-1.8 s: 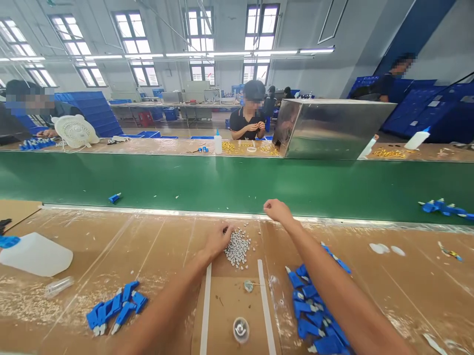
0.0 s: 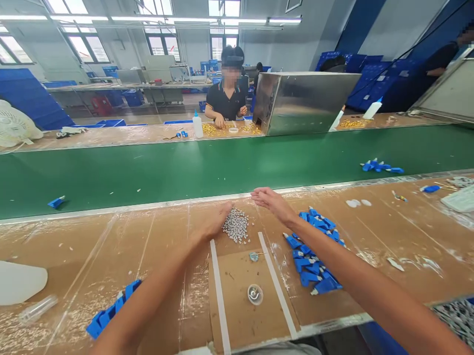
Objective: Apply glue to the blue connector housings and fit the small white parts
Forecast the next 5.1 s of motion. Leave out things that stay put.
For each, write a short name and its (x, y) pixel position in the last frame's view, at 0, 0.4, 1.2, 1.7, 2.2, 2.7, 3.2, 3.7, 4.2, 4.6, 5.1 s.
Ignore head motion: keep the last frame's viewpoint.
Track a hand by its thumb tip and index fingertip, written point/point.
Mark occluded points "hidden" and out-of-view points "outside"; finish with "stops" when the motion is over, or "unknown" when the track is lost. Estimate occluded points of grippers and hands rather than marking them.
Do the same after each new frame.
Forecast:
blue connector housing: hidden hidden hidden hidden (294, 235) (260, 249) (232, 269) (234, 270) (239, 277) (255, 287) (255, 289)
thin wooden glue stick: hidden hidden hidden hidden hidden hidden (264, 289) (268, 292) (269, 288) (269, 279) (264, 277)
left hand: (230, 205)/(236, 203) (253, 223)/(252, 210) (235, 211)/(237, 201) (239, 210)/(232, 202) (221, 235)/(223, 233) (268, 259)/(271, 241) (232, 267)/(237, 262) (233, 267)/(238, 264) (238, 273)/(246, 272) (254, 281)/(263, 286) (254, 282)/(261, 291)
right hand: (258, 192)/(250, 193) (278, 220)/(275, 225) (369, 254)/(357, 252) (316, 242)/(316, 247) (285, 229)/(293, 235) (259, 250)/(264, 251) (261, 286)/(262, 286) (263, 291)/(259, 296) (273, 282)/(270, 288) (282, 277)/(276, 277) (273, 278)/(267, 278)

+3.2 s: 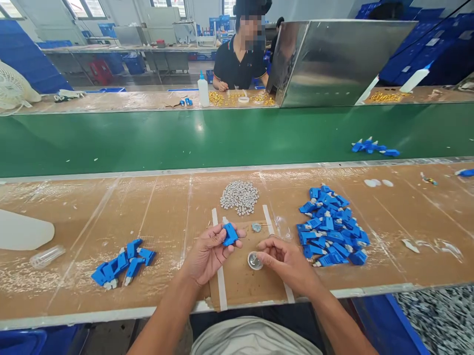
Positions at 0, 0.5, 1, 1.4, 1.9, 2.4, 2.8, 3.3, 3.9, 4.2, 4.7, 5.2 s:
blue connector housing: (230, 234) (231, 235) (236, 242) (252, 252) (252, 254) (244, 250) (227, 243) (225, 246) (222, 245) (230, 243) (249, 245) (253, 246)
thin wooden glue stick: (261, 255) (265, 258) (266, 254) (268, 244) (262, 242) (260, 246) hidden hidden hidden hidden hidden hidden
small white part: hidden hidden hidden hidden hidden hidden hidden hidden (251, 209) (258, 219) (263, 235) (259, 239)
left hand: (229, 232)/(235, 228) (230, 233)/(235, 230) (235, 237)/(244, 238) (251, 246)/(261, 251) (251, 247)/(258, 256) (242, 243)/(252, 246) (226, 238)/(233, 237) (224, 239)/(232, 241) (220, 239)/(227, 239) (228, 235)/(236, 236) (249, 241)/(260, 239) (253, 241)/(264, 242)
right hand: (259, 253)/(259, 253) (260, 257)/(255, 261) (272, 249)/(268, 254) (283, 243)/(277, 242) (273, 244)/(266, 243) (274, 245)/(266, 246) (268, 240)/(261, 234) (255, 213)/(254, 217) (255, 211)/(254, 215) (260, 218)/(258, 221) (265, 235)/(263, 236) (259, 240)/(258, 243)

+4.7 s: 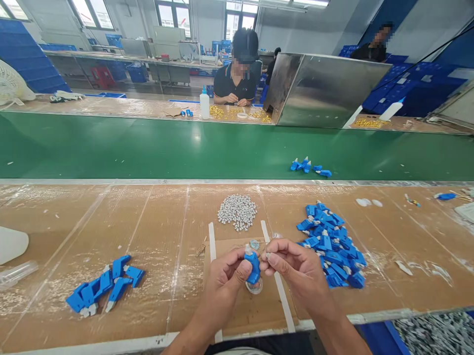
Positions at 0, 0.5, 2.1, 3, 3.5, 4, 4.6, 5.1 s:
blue connector housing: (252, 266) (256, 268) (175, 162) stops
blue connector housing: hidden hidden hidden hidden (289, 200) (281, 232) (240, 252) (242, 259)
bunch of blue connector housings: (308, 168) (308, 168) (308, 168) (298, 158) (336, 199) hidden hidden hidden
left hand: (252, 263)/(263, 260) (256, 262)/(267, 263) (248, 160)/(244, 156) (287, 178)/(285, 168) (302, 213)/(307, 201) (288, 234)/(279, 202) (244, 252)/(240, 245) (243, 254)/(248, 257)
right hand: (269, 256)/(266, 257) (263, 261)/(261, 265) (346, 212)/(343, 225) (283, 168)/(282, 167) (339, 219)/(328, 201) (327, 251)/(317, 245) (257, 272)/(257, 276) (268, 272)/(268, 281)

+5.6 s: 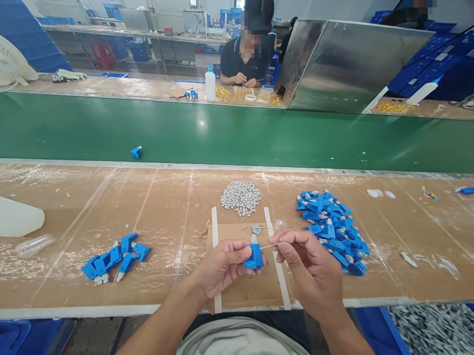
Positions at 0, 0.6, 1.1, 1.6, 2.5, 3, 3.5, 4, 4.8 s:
blue connector housing: (253, 256) (255, 259) (231, 246) (231, 248) (242, 246) (250, 250) (259, 270) (269, 280) (273, 286)
thin wooden glue stick: (270, 247) (267, 247) (260, 257) hidden hidden hidden hidden hidden hidden
small white part: hidden hidden hidden (247, 215) (263, 229) (282, 235) (285, 257) (277, 266) (276, 277)
left hand: (256, 249)/(265, 257) (255, 250)/(261, 260) (227, 239)/(234, 240) (221, 239)/(229, 241) (238, 239)/(245, 245) (253, 244)/(263, 252) (263, 254)/(267, 270) (267, 261)/(268, 276) (276, 268)/(271, 279)
right hand: (283, 244)/(277, 245) (278, 249)/(272, 250) (266, 255)/(263, 256) (249, 213)/(249, 219) (264, 230)/(260, 226) (285, 237)/(280, 231) (290, 262)/(286, 263) (289, 273)/(279, 275) (279, 279)/(283, 283)

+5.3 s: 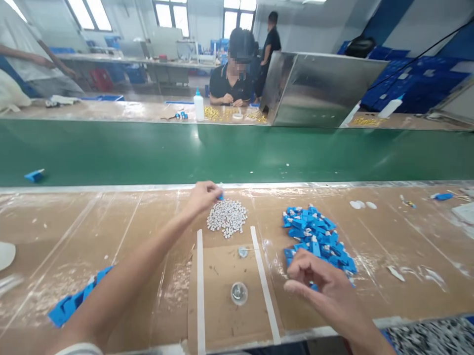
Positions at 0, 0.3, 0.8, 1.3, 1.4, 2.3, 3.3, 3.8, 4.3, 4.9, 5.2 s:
blue connector housing: (220, 194) (204, 186) (178, 173) stops
blue connector housing: hidden hidden (297, 226) (229, 253) (224, 261) (216, 275) (210, 268) (203, 271) (198, 273) (207, 280) (215, 284)
left hand: (222, 194)/(221, 198) (230, 170)/(228, 166) (301, 230)/(311, 225) (231, 253)/(235, 237) (226, 262)/(231, 246) (220, 276)/(228, 265) (211, 259)/(216, 271) (209, 267)/(205, 269) (198, 263)/(210, 259) (207, 275)/(209, 272) (214, 278)/(220, 281)
right hand: (281, 282)/(292, 282) (344, 295)/(349, 310) (342, 285)/(341, 295) (244, 286)/(243, 284) (242, 284)/(241, 285) (251, 284)/(252, 290) (249, 282)/(249, 287) (249, 283)/(250, 289) (250, 284)/(250, 290) (246, 288)/(245, 296) (259, 279)/(258, 283)

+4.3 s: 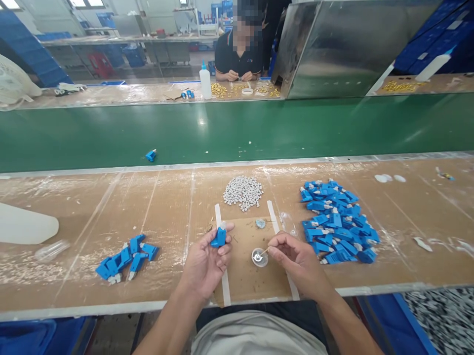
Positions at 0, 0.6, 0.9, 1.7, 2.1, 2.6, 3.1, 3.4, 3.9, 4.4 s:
blue connector housing: (219, 238) (229, 243) (237, 246) (252, 259) (252, 261) (232, 249) (224, 243) (224, 243) (225, 242) (250, 241)
small white part: hidden hidden hidden hidden hidden hidden hidden (256, 206) (254, 204) (257, 229)
left hand: (219, 230)/(230, 226) (229, 238)/(230, 236) (236, 240)/(241, 244) (251, 247)/(259, 259) (251, 248)/(254, 261) (232, 238)/(232, 252) (222, 232)/(224, 247) (222, 232)/(222, 247) (222, 230)/(225, 245) (246, 228)/(253, 233)
right hand: (270, 247)/(270, 253) (266, 250)/(265, 258) (280, 241)/(278, 245) (276, 247)/(273, 247) (275, 252)/(270, 252) (270, 253)/(268, 256) (263, 205)/(259, 208) (261, 206)/(257, 210) (254, 202)/(256, 209) (259, 226)/(261, 235)

